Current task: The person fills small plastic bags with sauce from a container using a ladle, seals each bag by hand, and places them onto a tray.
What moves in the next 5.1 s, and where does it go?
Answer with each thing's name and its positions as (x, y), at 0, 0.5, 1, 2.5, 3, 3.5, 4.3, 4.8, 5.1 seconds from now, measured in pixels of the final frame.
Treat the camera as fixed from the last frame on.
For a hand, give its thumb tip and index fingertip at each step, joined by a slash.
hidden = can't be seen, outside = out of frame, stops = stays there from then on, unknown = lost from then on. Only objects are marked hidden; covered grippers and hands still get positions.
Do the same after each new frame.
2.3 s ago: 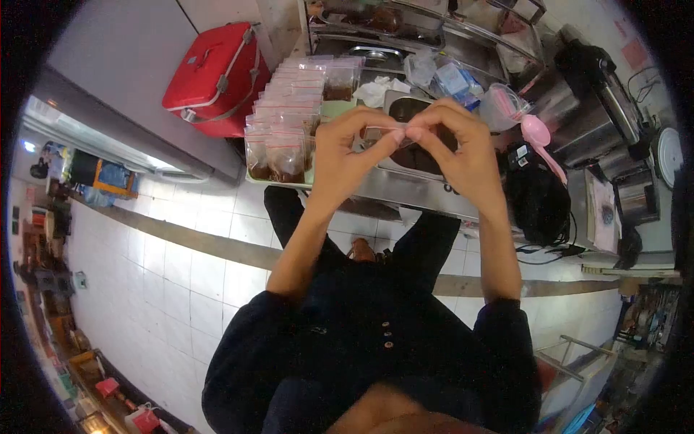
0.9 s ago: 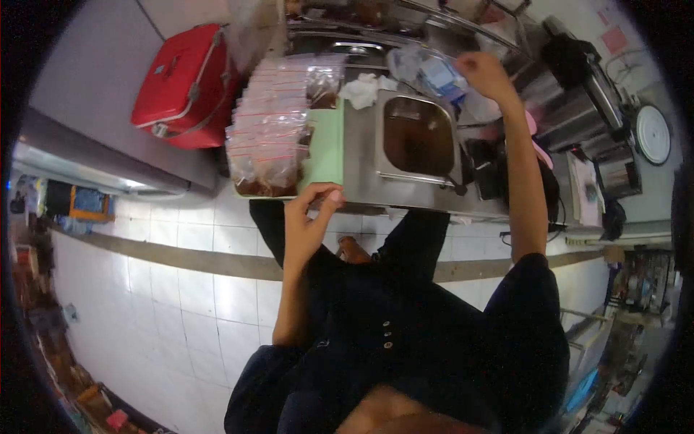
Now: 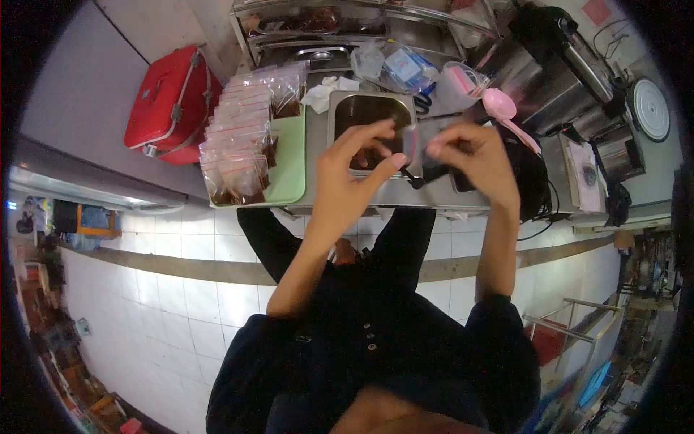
small clear zip bag: (432, 143) (374, 200) (366, 205) (325, 217) (329, 226) (313, 221) (281, 205) (323, 139) (349, 122)
black ladle: (399, 166) (399, 166) (399, 166) (399, 166) (399, 166) (399, 166) (391, 149) (416, 122) (427, 96)
left hand: (395, 157)/(391, 140) (379, 217)/(374, 213) (370, 222)/(362, 220) (341, 224)/(322, 203) (350, 239)/(338, 196) (325, 241)/(312, 192) (300, 217)/(280, 175) (339, 156)/(323, 121) (369, 138)/(351, 103)
right hand: (431, 151)/(432, 147) (379, 235)/(387, 210) (375, 223)/(375, 210) (355, 218)/(359, 203) (348, 223)/(343, 204) (411, 158)/(416, 146) (406, 152)/(402, 153) (439, 136)/(431, 138) (458, 111)/(452, 115)

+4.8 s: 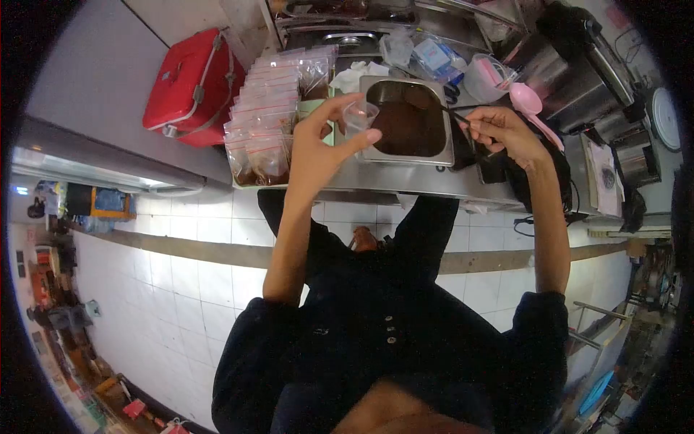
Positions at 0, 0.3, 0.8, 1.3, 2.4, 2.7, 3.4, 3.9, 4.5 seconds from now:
small clear zip bag: (359, 119) (383, 105) (406, 98) (414, 99) (385, 93) (376, 97) (381, 120) (376, 133) (320, 109)
black ladle: (450, 110) (464, 84) (461, 78) (458, 83) (446, 107) hidden hidden hidden hidden
left hand: (376, 137)/(359, 102) (405, 122)/(387, 86) (427, 110)/(414, 83) (433, 113)/(421, 83) (402, 113)/(387, 73) (399, 112)/(375, 70) (373, 111)/(372, 104) (369, 125)/(368, 117) (334, 137)/(327, 124)
right hand: (471, 125)/(464, 127) (493, 101)/(486, 105) (491, 97)/(481, 95) (490, 105)/(482, 103) (475, 109)/(476, 98) (387, 105)/(393, 84) (387, 112)/(391, 103) (389, 124)/(391, 119) (332, 81)/(324, 83)

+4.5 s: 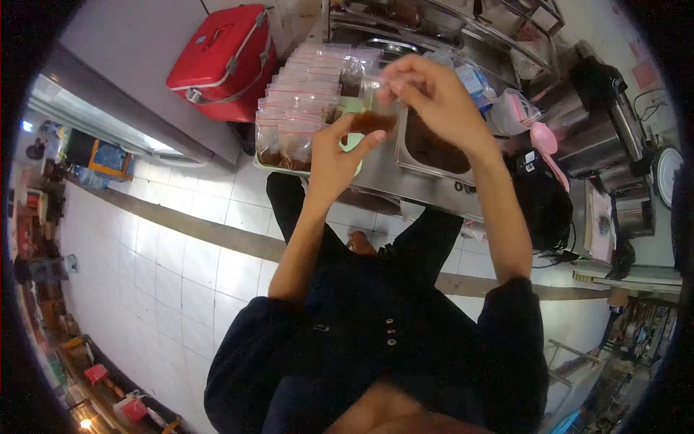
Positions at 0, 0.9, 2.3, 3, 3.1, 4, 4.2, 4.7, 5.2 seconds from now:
small clear zip bag: (375, 105) (358, 78) stops
small clear zip bag: hidden hidden (468, 179) (440, 173) (447, 188) (398, 199) (369, 203) (343, 187) (371, 145)
black ladle: hidden hidden (446, 165) (446, 165) (446, 165) (446, 165) (446, 165) (447, 154) (461, 140)
left hand: (380, 136)/(374, 122) (361, 180)/(359, 170) (456, 191)/(457, 179) (433, 194)/(420, 186) (446, 181)/(434, 164) (407, 218)/(406, 172) (375, 212)/(379, 171) (341, 190)/(356, 154) (383, 152)/(376, 114)
right hand: (397, 83)/(388, 82) (511, 74)/(512, 72) (466, 196)/(470, 187) (458, 183)/(464, 181) (458, 189)/(467, 187) (458, 151)/(468, 145) (462, 147)/(468, 139) (463, 159)/(461, 152) (487, 156)/(482, 154)

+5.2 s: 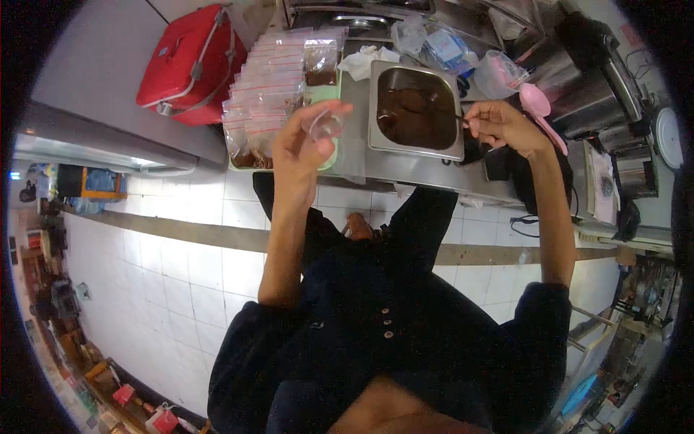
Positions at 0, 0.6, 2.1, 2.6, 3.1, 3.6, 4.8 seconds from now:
small clear zip bag: (331, 137) (396, 92) (435, 94) (431, 92) (398, 82) (403, 93) (319, 53)
black ladle: (442, 112) (476, 80) (475, 81) (480, 65) (434, 142) stops
left hand: (343, 144)/(333, 101) (422, 113)/(403, 78) (455, 109)/(438, 43) (448, 107)/(423, 35) (423, 102)/(389, 37) (389, 82)/(386, 72) (329, 125)/(316, 105)
right hand: (471, 127)/(466, 125) (509, 103)/(504, 103) (515, 106)/(511, 104) (523, 95)/(516, 95) (455, 91)/(457, 74) (424, 75)/(424, 62) (330, 31)/(328, 30)

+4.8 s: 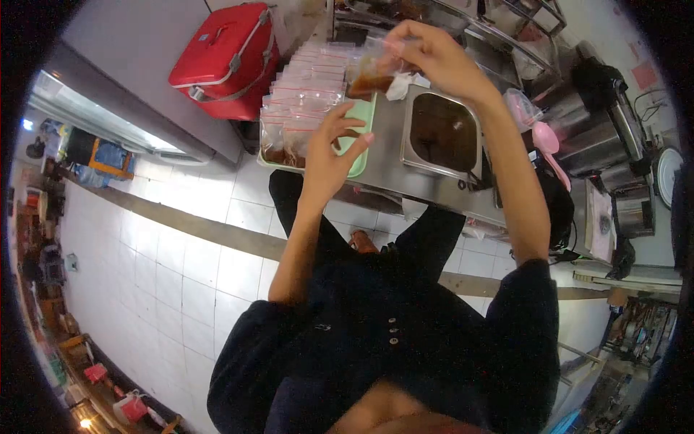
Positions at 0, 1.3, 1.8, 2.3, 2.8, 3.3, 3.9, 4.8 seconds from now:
small clear zip bag: (374, 67) (362, 81) stops
small clear zip bag: hidden hidden (529, 108) (489, 139) (466, 166) (476, 161) (454, 196) (378, 195)
black ladle: (452, 164) (452, 164) (452, 164) (452, 164) (452, 164) (452, 164) (452, 164) (449, 145)
left hand: (372, 133)/(362, 114) (378, 118)/(364, 99) (424, 131)/(416, 111) (474, 154)/(473, 151) (463, 171)/(459, 165) (472, 170)/(463, 163) (459, 215)/(472, 170) (381, 212)/(385, 175)
right hand: (390, 50)/(385, 48) (521, 108)/(524, 101) (531, 99)/(532, 97) (519, 124)/(528, 118) (474, 180)/(472, 170) (489, 171)/(494, 168) (464, 203)/(468, 185) (468, 146)/(462, 141)

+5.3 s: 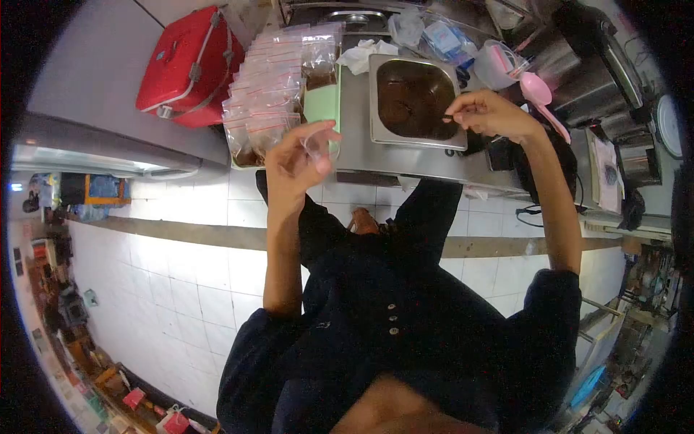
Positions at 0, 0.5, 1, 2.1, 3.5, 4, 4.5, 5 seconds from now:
small clear zip bag: (322, 150) (383, 91) (422, 75) (433, 84) (400, 85) (389, 103) (361, 142) (309, 60)
black ladle: (434, 117) (455, 92) (476, 51) (470, 68) (433, 135) stops
left hand: (332, 162)/(328, 123) (398, 110)/(380, 78) (440, 90)/(420, 58) (451, 92)/(436, 68) (387, 79)/(384, 71) (382, 93)/(377, 86) (364, 133)/(357, 127) (320, 132)/(312, 118)
right hand: (456, 120)/(450, 122) (483, 110)/(474, 109) (518, 79)/(508, 78) (512, 93)/(504, 88) (419, 73)/(418, 57) (408, 94)/(411, 88) (381, 129)/(384, 121) (321, 35)/(314, 35)

